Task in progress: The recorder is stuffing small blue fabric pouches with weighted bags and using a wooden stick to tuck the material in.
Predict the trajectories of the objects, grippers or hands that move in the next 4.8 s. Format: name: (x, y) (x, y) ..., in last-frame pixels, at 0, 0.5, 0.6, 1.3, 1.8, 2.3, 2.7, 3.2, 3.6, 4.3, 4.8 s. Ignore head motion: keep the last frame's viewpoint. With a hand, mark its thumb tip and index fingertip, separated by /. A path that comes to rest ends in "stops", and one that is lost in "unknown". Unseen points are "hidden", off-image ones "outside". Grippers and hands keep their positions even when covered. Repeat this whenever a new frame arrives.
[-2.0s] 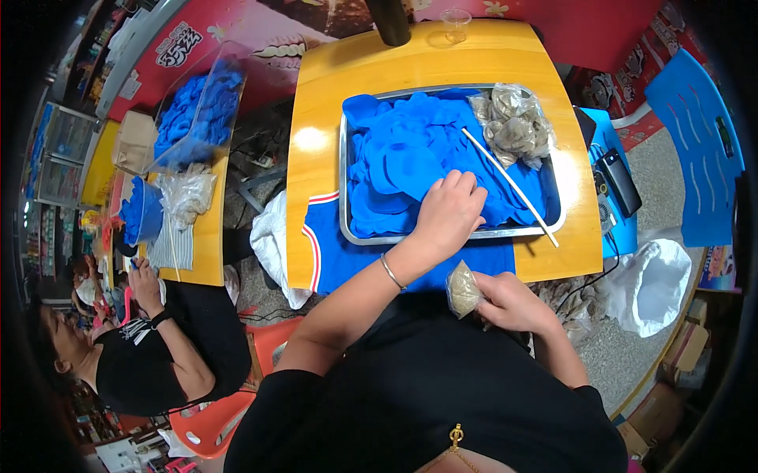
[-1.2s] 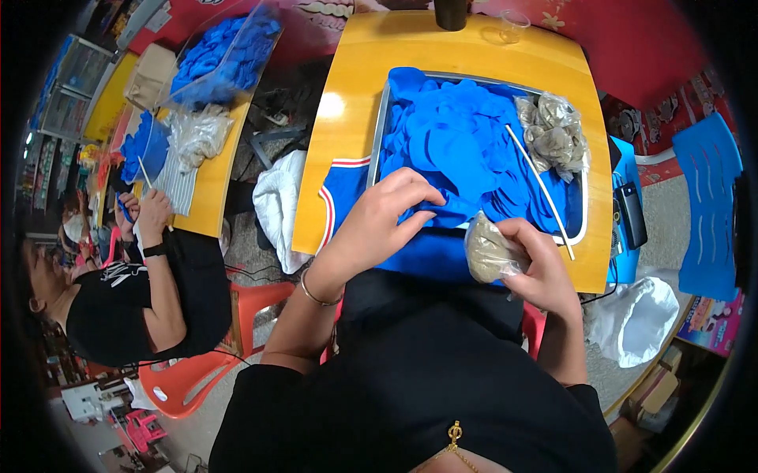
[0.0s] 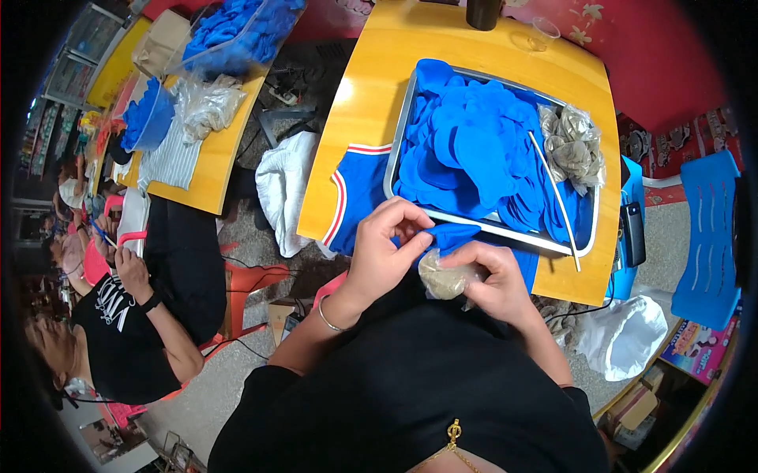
small clear plastic bag of sand: (444, 277) (442, 272) (436, 269) (444, 257) (454, 249) (455, 249) (457, 252) (458, 252) (457, 259) (456, 250) (457, 251)
blue fabric pouch: (451, 235) (451, 220) (455, 223) (430, 218) (448, 218) (449, 216) (451, 215) (429, 256) (448, 235) (437, 234) (438, 243)
left hand: (430, 237)/(433, 222) (430, 233)/(437, 222) (430, 232)/(437, 221) (427, 239)/(431, 235) (432, 246)/(431, 236) (439, 243)/(434, 235) (440, 237)/(436, 231) (445, 236)/(440, 230) (442, 238)/(438, 232) (437, 239)/(435, 233) (441, 248)/(438, 242)
right hand: (464, 278)/(447, 258) (462, 269)/(445, 243) (458, 271)/(441, 246) (463, 256)/(453, 231) (468, 247)/(461, 235) (466, 253)/(465, 234) (459, 258)/(463, 238) (454, 256)/(460, 237) (455, 255)/(456, 241) (449, 253)/(447, 225) (452, 251)/(449, 227)

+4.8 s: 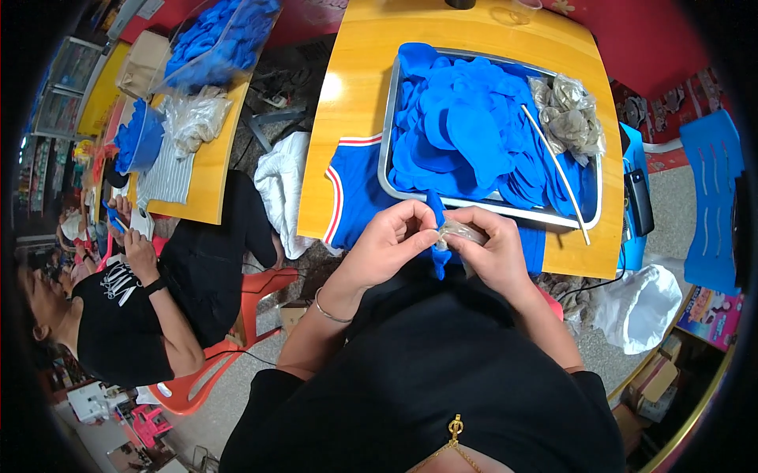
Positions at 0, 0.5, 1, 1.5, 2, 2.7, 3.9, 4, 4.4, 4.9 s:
small clear plastic bag of sand: (458, 235) (456, 244) (466, 238) (474, 235) (473, 246) (477, 236) (479, 242) (478, 241) (475, 263) (465, 263)
blue fabric pouch: (437, 229) (436, 248) (442, 230) (446, 227) (451, 233) (451, 229) (447, 241) (448, 242) (442, 239) (440, 245)
left hand: (441, 233)/(437, 228) (446, 255)/(440, 239) (449, 253)/(436, 230) (454, 254)/(450, 248) (447, 254)/(449, 241) (450, 252)/(456, 243) (462, 273)/(467, 268) (463, 274)/(468, 271) (457, 267)/(462, 260) (446, 252)/(450, 246)
right hand: (453, 236)/(447, 211) (449, 244)/(443, 222) (456, 237)/(461, 220) (465, 227)/(473, 217) (468, 227)/(460, 215) (458, 228)/(461, 217) (464, 241)/(467, 214) (463, 238)/(469, 218) (470, 248)/(456, 236) (454, 305)/(454, 232)

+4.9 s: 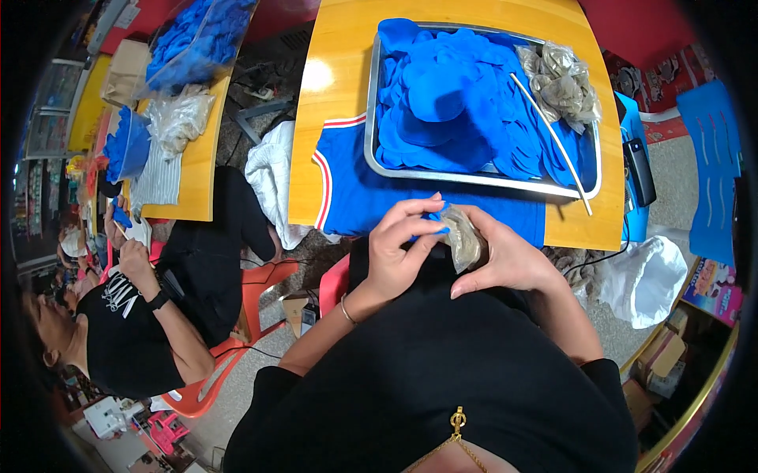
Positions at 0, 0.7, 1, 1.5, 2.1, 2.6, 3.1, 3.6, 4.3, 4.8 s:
small clear plastic bag of sand: (463, 240) (465, 221) (468, 212) (473, 214) (477, 210) (477, 216) (482, 215) (487, 220) (486, 237) (485, 231)
blue fabric pouch: (436, 223) (427, 228) (429, 225) (427, 218) (450, 225) (457, 217) (463, 210) (463, 218) (464, 229) (462, 222)
left hand: (443, 230)/(446, 224) (434, 208)/(435, 203) (430, 206)/(430, 201) (442, 221)/(438, 203) (437, 226)/(447, 215) (444, 232)/(449, 221) (452, 227)/(460, 215) (464, 238)/(468, 229) (467, 227)/(472, 220) (470, 217)/(475, 213)
right hand: (454, 285)/(449, 209) (463, 230)/(464, 205) (457, 217)/(467, 202) (457, 218)/(472, 205) (463, 214)/(480, 199) (476, 212)/(486, 202) (484, 214)/(492, 203) (485, 227)/(491, 208) (499, 237)/(489, 220) (505, 234)/(506, 220)

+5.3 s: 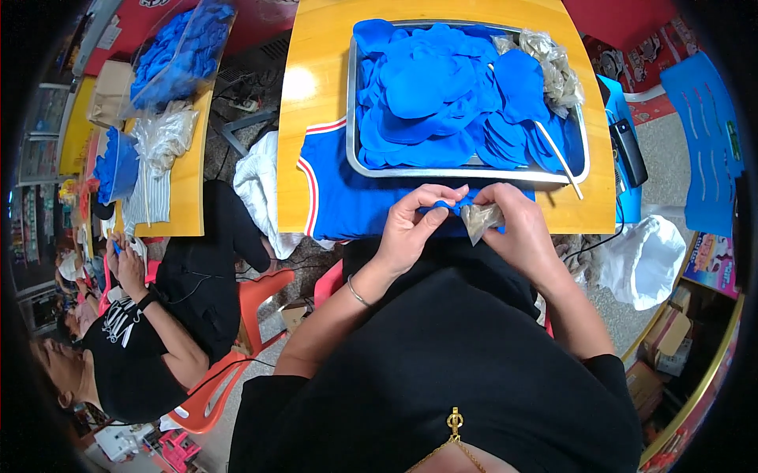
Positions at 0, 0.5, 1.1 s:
left hand: (449, 205)/(454, 204) (453, 214)/(453, 212) (457, 218)/(459, 208)

